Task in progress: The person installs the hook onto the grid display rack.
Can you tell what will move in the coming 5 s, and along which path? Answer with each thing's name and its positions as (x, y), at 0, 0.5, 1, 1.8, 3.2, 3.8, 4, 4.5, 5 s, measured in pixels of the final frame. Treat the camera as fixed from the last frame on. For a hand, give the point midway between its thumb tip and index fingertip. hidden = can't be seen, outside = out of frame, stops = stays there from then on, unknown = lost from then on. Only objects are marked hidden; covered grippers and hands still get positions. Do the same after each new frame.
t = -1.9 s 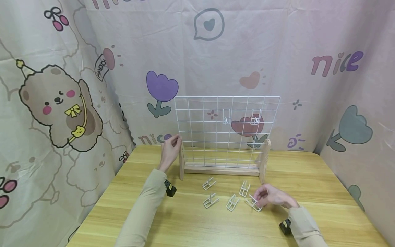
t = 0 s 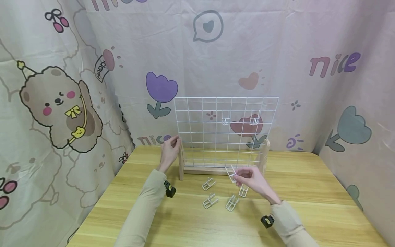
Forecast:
white wire hook: (231, 174) (221, 158) (210, 140) (200, 120) (197, 117) stops
right hand: (230, 178) (218, 162) (208, 144) (197, 123) (194, 120) (195, 123) (194, 126) (199, 142) (224, 165)

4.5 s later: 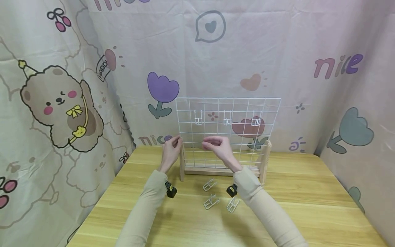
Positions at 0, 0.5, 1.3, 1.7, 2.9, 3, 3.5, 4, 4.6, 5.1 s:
right hand: (200, 142) (225, 167) (242, 182) (243, 182) (250, 189) (250, 190) (250, 193) (251, 194) stops

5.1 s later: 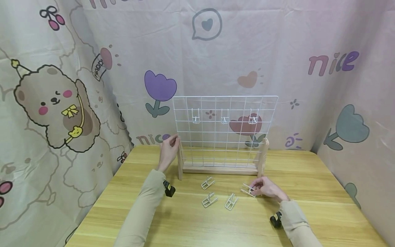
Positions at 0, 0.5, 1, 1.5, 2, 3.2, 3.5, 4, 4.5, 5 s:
white wire hook: (249, 190) (248, 191) (249, 189) (247, 181) (247, 171) (255, 150) (259, 145) (262, 142) (262, 139) (262, 137)
right hand: (249, 195) (249, 195) (249, 193) (247, 186) (247, 176) (254, 153) (257, 149) (260, 145) (261, 141) (261, 141)

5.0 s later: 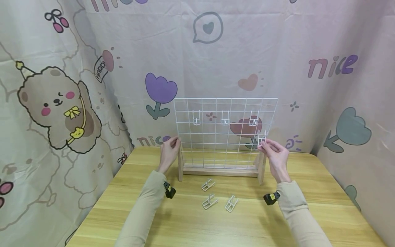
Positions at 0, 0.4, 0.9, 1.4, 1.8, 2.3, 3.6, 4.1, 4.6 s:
right hand: (261, 142) (261, 144) (260, 145) (259, 147) (259, 149) (259, 152) (236, 184) (231, 195) (229, 199)

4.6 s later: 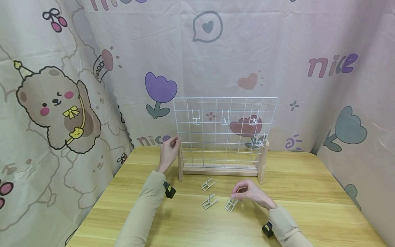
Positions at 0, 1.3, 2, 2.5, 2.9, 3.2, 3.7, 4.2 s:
white wire hook: (231, 203) (237, 197) (237, 197) (237, 197) (237, 198) (237, 199) (238, 198) (239, 196)
right hand: (229, 199) (235, 196) (235, 198) stops

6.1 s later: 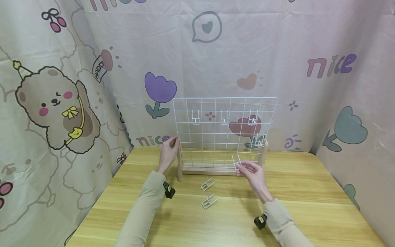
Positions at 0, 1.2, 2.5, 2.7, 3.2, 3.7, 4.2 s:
white wire hook: (238, 163) (236, 145) (235, 139) stops
right hand: (235, 167) (233, 148) (233, 142) (233, 142) (232, 143) stops

